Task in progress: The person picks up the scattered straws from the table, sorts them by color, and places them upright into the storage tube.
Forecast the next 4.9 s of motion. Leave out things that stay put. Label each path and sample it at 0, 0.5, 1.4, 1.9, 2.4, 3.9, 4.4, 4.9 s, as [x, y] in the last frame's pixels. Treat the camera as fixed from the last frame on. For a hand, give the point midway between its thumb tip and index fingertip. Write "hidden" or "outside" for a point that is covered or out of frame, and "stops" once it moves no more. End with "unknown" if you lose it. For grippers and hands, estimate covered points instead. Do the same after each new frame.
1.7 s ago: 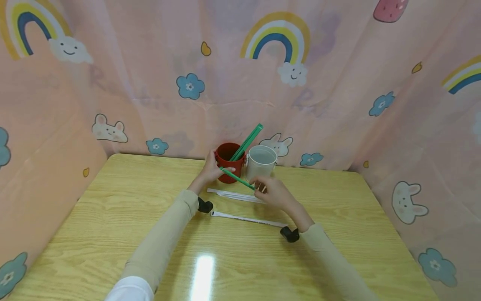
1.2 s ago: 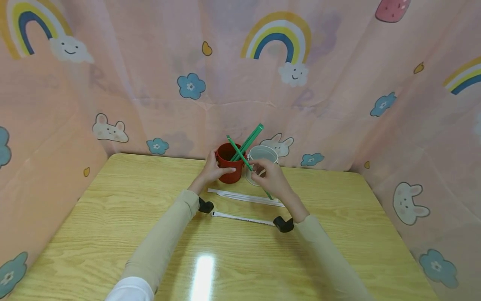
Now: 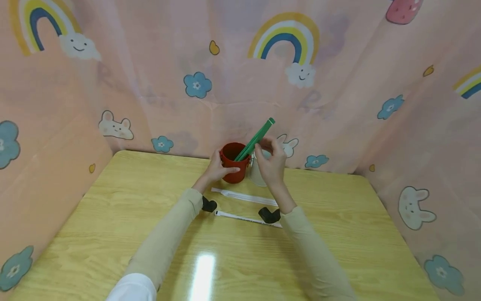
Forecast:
left hand: [240, 157] [240, 157] [240, 157] [239, 158] [239, 157] [240, 176] [256, 199] [254, 221]
right hand: [264, 142] [259, 145] [255, 153] [263, 158] [276, 159] stops

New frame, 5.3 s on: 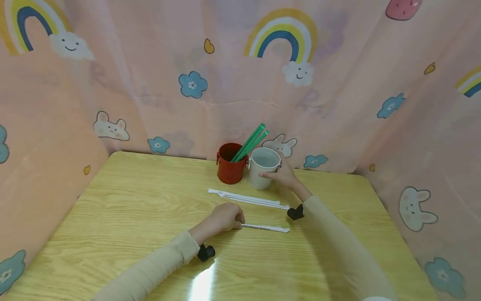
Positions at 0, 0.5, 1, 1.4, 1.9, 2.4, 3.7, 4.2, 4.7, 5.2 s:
white wrapped straw with printed text: [250, 226] [244, 223] [240, 212] [242, 196] [247, 182] [253, 169] [267, 131] [268, 131] [274, 145] [278, 154]
left hand: [249, 225] [244, 222] [240, 212] [242, 199] [249, 187] [257, 175] [270, 143] [273, 138] [278, 150] [281, 159]

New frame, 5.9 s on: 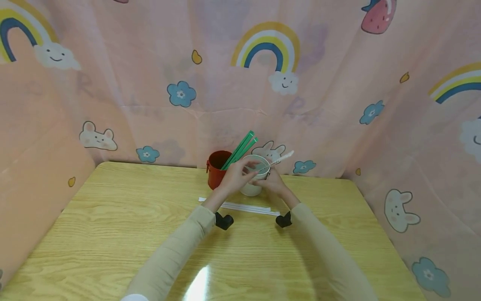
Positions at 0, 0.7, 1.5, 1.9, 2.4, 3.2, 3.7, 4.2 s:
white wrapped straw: [245, 209] [245, 209] [245, 209] [245, 210] [245, 211] [238, 213] [236, 214] [234, 203]
left hand: [265, 167] [254, 183] [250, 202] [249, 204] [249, 207] [244, 211] [243, 212] [239, 204]

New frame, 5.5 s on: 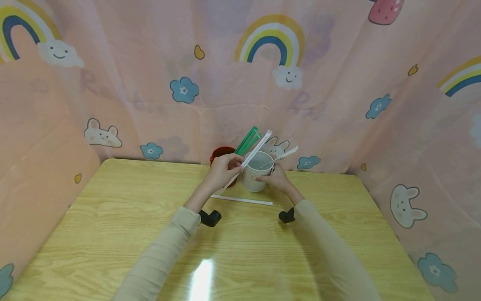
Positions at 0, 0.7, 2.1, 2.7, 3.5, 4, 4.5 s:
white wrapped straw: [244, 165] [255, 142] [267, 153] [269, 166] [262, 169] stops
left hand: [251, 164] [262, 145] [274, 152] [275, 163] [280, 168] [270, 180] [255, 197]

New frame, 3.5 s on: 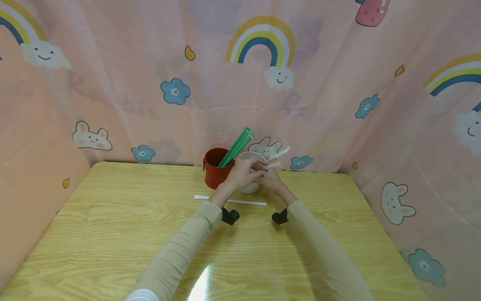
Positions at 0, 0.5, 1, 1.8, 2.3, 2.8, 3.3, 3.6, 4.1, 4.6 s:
white wrapped straw: [230, 201] [230, 201] [230, 201] [223, 203] [221, 202] [220, 202] [219, 194] [221, 196] [224, 191] [235, 180]
left hand: [272, 168] [263, 180] [248, 198] [233, 199] [226, 202] [223, 202] [223, 196] [223, 196] [225, 195] [235, 186]

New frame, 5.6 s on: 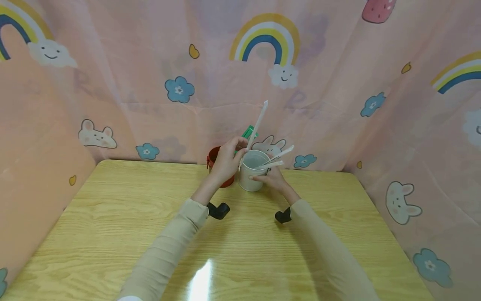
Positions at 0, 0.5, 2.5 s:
white wrapped straw: [252, 138] [262, 143] hidden
left hand: [255, 147] [264, 151] unknown

